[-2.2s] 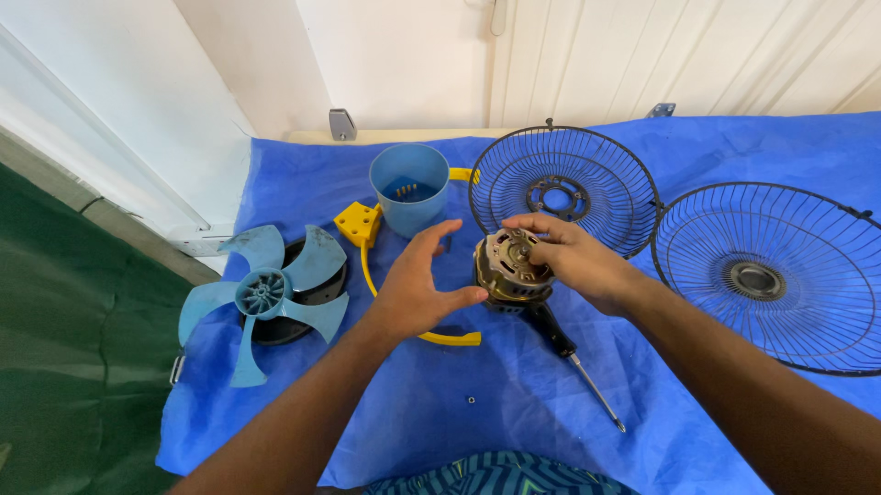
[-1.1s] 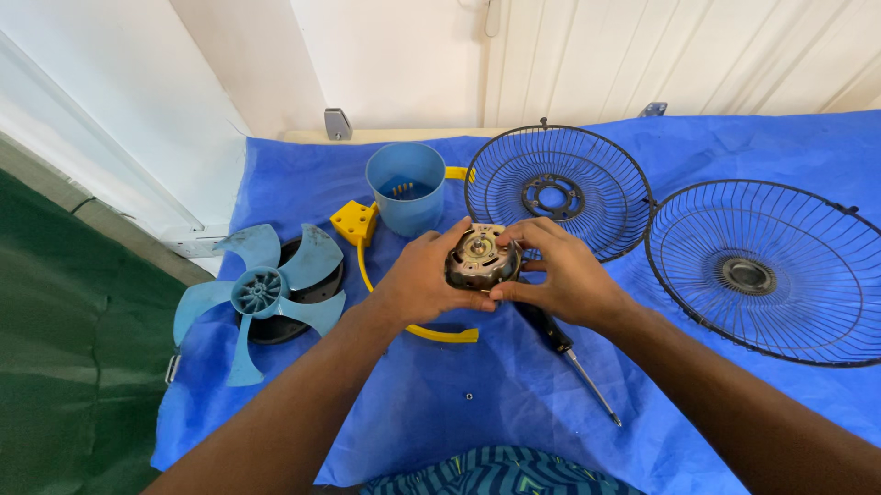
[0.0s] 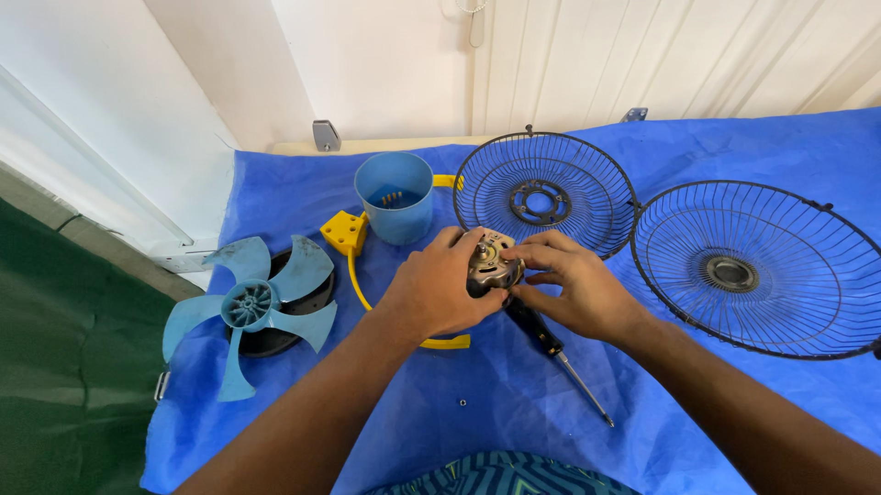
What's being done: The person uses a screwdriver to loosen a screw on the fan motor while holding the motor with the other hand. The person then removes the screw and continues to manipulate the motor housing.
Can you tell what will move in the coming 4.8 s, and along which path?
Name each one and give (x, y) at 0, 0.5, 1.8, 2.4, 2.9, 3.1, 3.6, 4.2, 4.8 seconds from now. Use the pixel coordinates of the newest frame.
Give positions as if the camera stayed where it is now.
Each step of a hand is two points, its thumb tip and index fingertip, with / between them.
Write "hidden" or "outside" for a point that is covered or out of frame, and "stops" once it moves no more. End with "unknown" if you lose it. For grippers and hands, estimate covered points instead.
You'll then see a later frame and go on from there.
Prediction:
round metal fan motor: (490, 265) (454, 271) (437, 281) stops
left hand: (501, 301)/(478, 232) (456, 273)/(440, 234) (434, 272)/(430, 263) (436, 252)/(431, 246) (436, 268)/(432, 262) (434, 261)/(429, 257) (432, 278)/(433, 264) (433, 280)/(438, 264) (430, 286)/(438, 264)
right hand: (515, 293)/(502, 255) (490, 299)/(474, 248) (456, 278)/(460, 269) (455, 287)/(454, 265) (456, 293)/(453, 270) (456, 291)/(455, 270) (457, 284)/(460, 274) stops

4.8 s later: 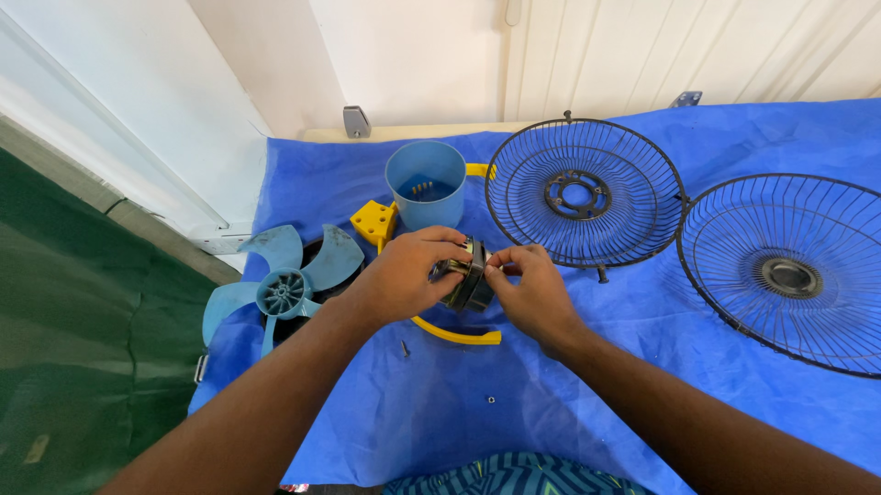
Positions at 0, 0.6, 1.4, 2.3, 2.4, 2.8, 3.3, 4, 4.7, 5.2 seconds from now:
black-handled screwdriver: hidden hidden hidden (594, 359) (587, 350) (600, 262) (574, 274) (573, 275) (577, 278) (572, 285)
right hand: (488, 273)/(490, 270) (486, 274)/(490, 269) (487, 273)/(493, 268) (546, 317)/(553, 271) (560, 295)/(563, 248) (663, 239)/(672, 238) (628, 258)/(634, 263) (629, 261)/(632, 267) (632, 263)/(638, 270) (630, 272)/(629, 281)

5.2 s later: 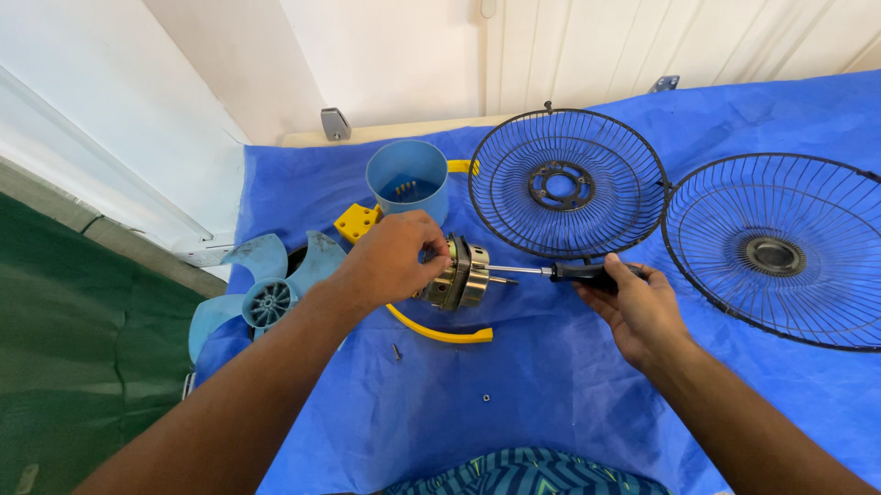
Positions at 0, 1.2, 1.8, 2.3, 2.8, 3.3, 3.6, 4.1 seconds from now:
black-handled screwdriver: (559, 272) (559, 279) (556, 285) (554, 285) (552, 294) (550, 300) (549, 305) (545, 311)
right hand: (615, 256)/(615, 265) (614, 267)/(611, 277) (612, 277)/(608, 285) (610, 276)/(607, 285) (622, 294)/(606, 312) (610, 298)/(592, 321) (600, 321)/(588, 314) (575, 340)/(589, 331)

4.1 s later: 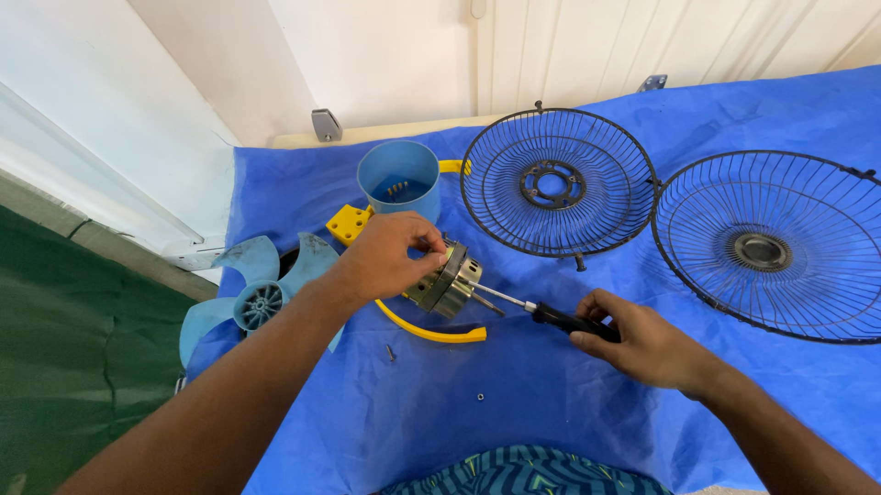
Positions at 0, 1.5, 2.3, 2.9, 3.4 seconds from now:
left hand: (443, 258)/(441, 252) (444, 267)/(445, 249) (432, 265)/(434, 255) (439, 263)/(435, 255) (445, 247)/(421, 248)
right hand: (569, 339)/(583, 329) (551, 356)/(556, 317) (547, 342)/(553, 321) stops

